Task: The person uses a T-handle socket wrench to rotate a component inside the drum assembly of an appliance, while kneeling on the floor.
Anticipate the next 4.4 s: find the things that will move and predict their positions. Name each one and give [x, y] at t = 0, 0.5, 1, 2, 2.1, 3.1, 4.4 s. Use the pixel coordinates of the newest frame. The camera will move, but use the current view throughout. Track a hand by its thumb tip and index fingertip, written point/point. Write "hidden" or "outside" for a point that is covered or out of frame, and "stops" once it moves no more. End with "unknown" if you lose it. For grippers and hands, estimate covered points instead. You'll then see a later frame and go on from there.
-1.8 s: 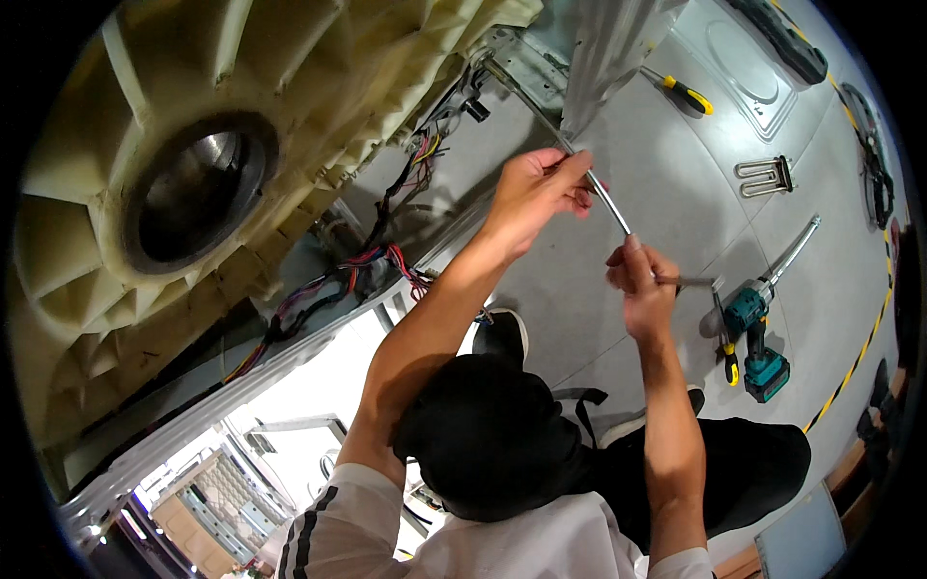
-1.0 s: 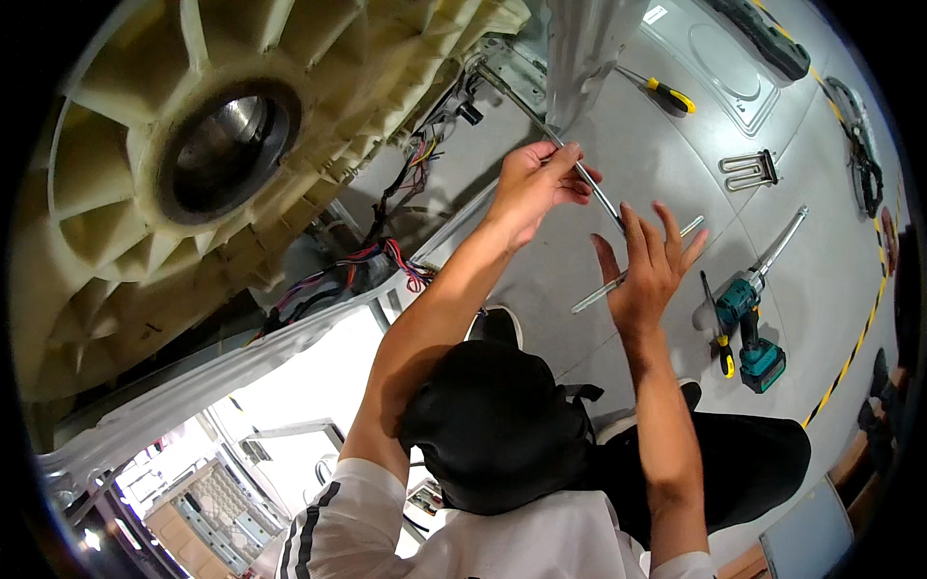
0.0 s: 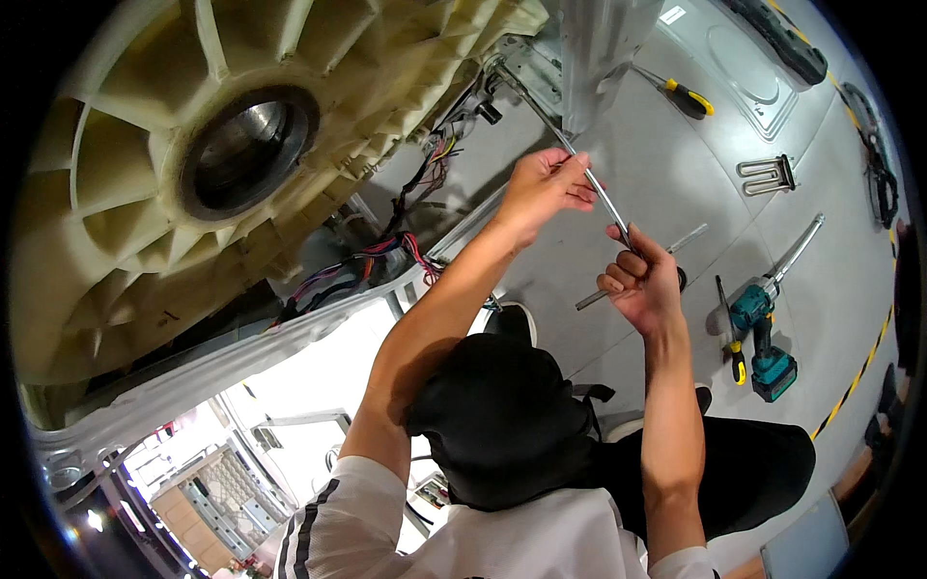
steel T-handle socket wrench: [594, 182] [539, 243] [519, 240] stops
left hand: [585, 154]/[591, 171] [530, 226]/[542, 233] [507, 217]/[520, 226] [501, 213]/[512, 225] [500, 213]/[511, 225] [492, 206]/[504, 220] [492, 220]/[512, 220]
right hand: [634, 228]/[612, 228] [580, 282]/[563, 291] [556, 274]/[539, 280] [543, 293]/[517, 304] [544, 293]/[515, 305] [577, 308]/[587, 296] [553, 314]/[541, 315]

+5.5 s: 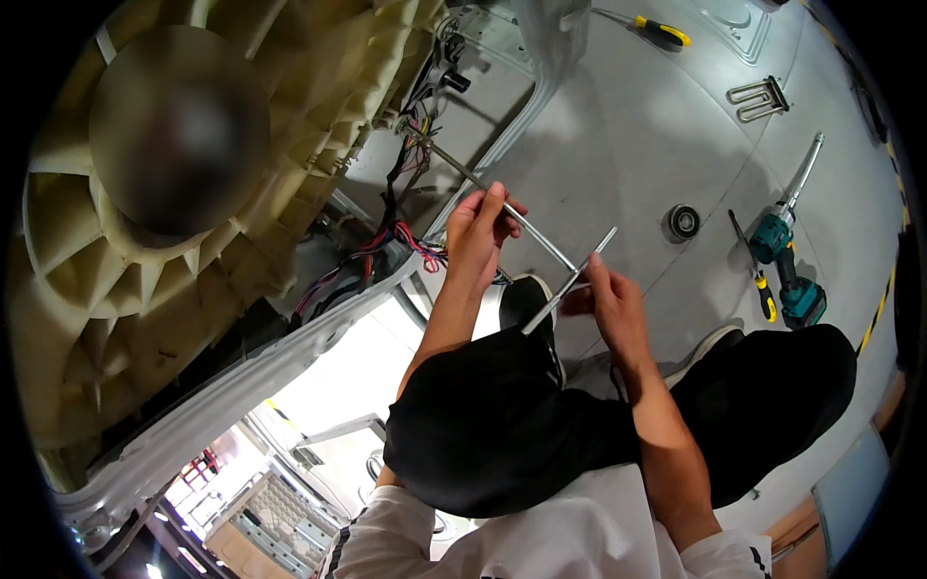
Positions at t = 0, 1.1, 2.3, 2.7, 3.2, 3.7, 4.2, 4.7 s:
steel T-handle socket wrench: [519, 219] [511, 214] [506, 214] [494, 217] [496, 211] [507, 211] [506, 209] [496, 209]
left hand: [496, 185]/[507, 197] [482, 192]/[499, 191] [482, 187]/[498, 195] [477, 189]/[491, 198] [476, 186]/[495, 188] stops
right hand: [593, 261]/[583, 273] [565, 269]/[568, 225] [570, 268]/[565, 236] [533, 270]/[536, 251] [548, 244]/[521, 257] [571, 270]/[557, 240] [551, 264]/[550, 230] [539, 264]/[538, 247]

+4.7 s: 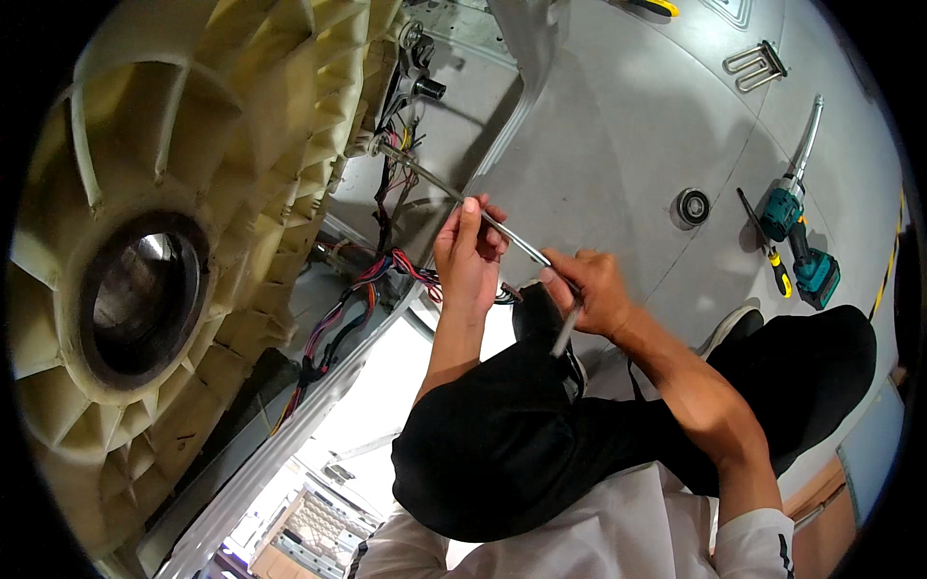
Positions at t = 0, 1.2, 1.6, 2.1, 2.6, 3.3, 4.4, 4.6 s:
right hand: [547, 277]/[543, 259] [570, 284]/[554, 248] [545, 270]/[541, 242] [539, 269]/[532, 252] [538, 263]/[531, 248] [547, 249]/[525, 256] stops

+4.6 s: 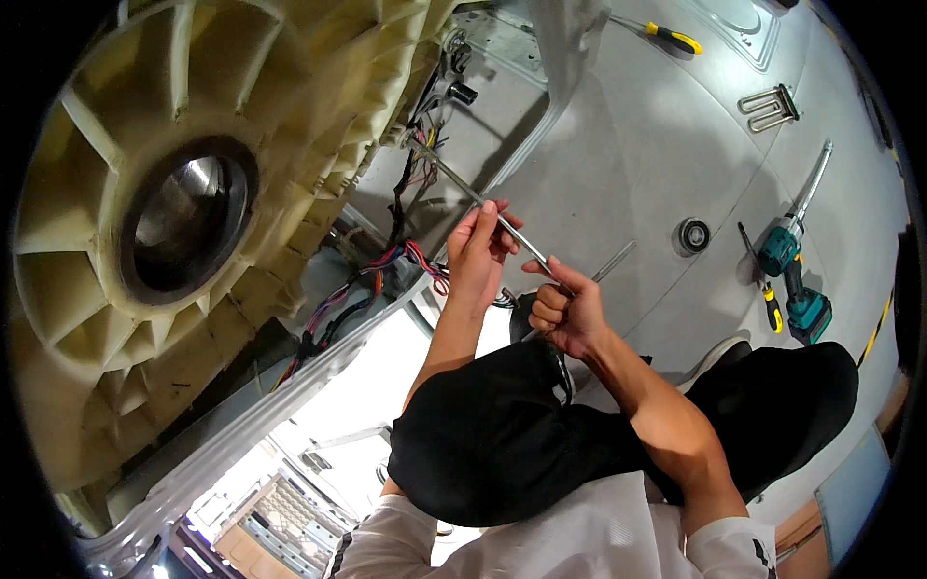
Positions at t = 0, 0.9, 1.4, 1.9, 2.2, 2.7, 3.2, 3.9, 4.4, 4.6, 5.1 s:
steel T-handle socket wrench: [511, 230] [520, 220] [511, 228] [514, 234] [515, 234] [512, 230] [508, 233] [512, 230] [521, 225] [542, 222] [583, 157]
left hand: [488, 205]/[505, 205] [494, 196]/[512, 198] [487, 200]/[510, 211] [485, 201]/[507, 213] [488, 200]/[509, 214] [486, 198]/[507, 211] [485, 200]/[504, 214] [490, 198]/[507, 205] [502, 199]/[519, 206] [527, 196]/[544, 205] [555, 122]/[580, 135]
right hand: [556, 257]/[527, 267] [635, 240]/[580, 270] [623, 253]/[589, 300] [609, 282]/[617, 251] [557, 280]/[559, 253] [550, 272]/[556, 263] [543, 276]/[542, 270] [548, 263]/[537, 271] [562, 260]/[548, 266] [585, 268]/[572, 266] [623, 211]/[609, 208]

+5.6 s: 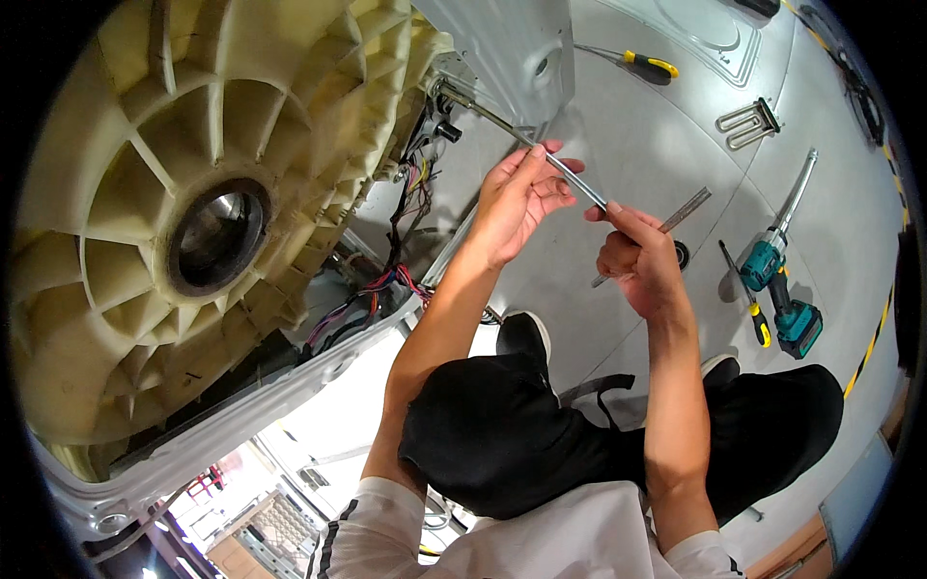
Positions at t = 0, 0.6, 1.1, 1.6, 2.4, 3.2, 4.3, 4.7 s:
right hand: [617, 205]/[593, 217] [665, 224]/[652, 222] [629, 243]/[640, 219] [652, 242]/[668, 212] [628, 261]/[643, 218] [636, 242]/[649, 216] [599, 203]/[592, 203] [601, 205]/[587, 209]

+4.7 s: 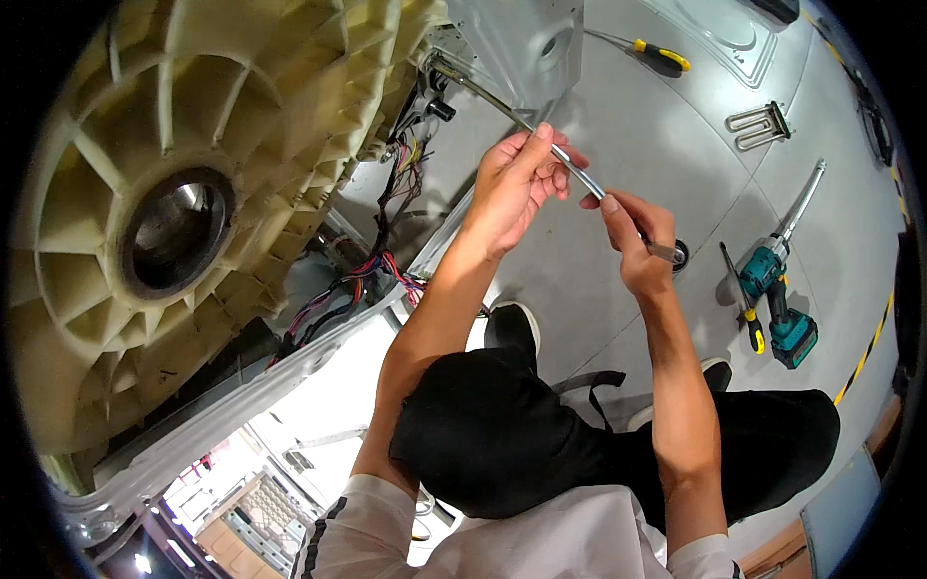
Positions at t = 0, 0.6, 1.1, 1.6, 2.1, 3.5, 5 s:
steel T-handle socket wrench: [568, 162] [568, 169] [570, 168] [560, 159] [561, 159] [565, 158] [621, 230]
left hand: [540, 124]/[563, 144] [546, 130]/[565, 152] [541, 125]/[565, 149] [542, 125]/[563, 146] [543, 123]/[564, 146] [543, 117]/[559, 138] [644, 242]/[648, 250]
right hand: [604, 201]/[588, 204] [627, 201]/[597, 202] [687, 222]/[643, 202] [703, 205]/[641, 250] [692, 196]/[638, 221] [609, 202]/[601, 181] [708, 329]/[690, 266]

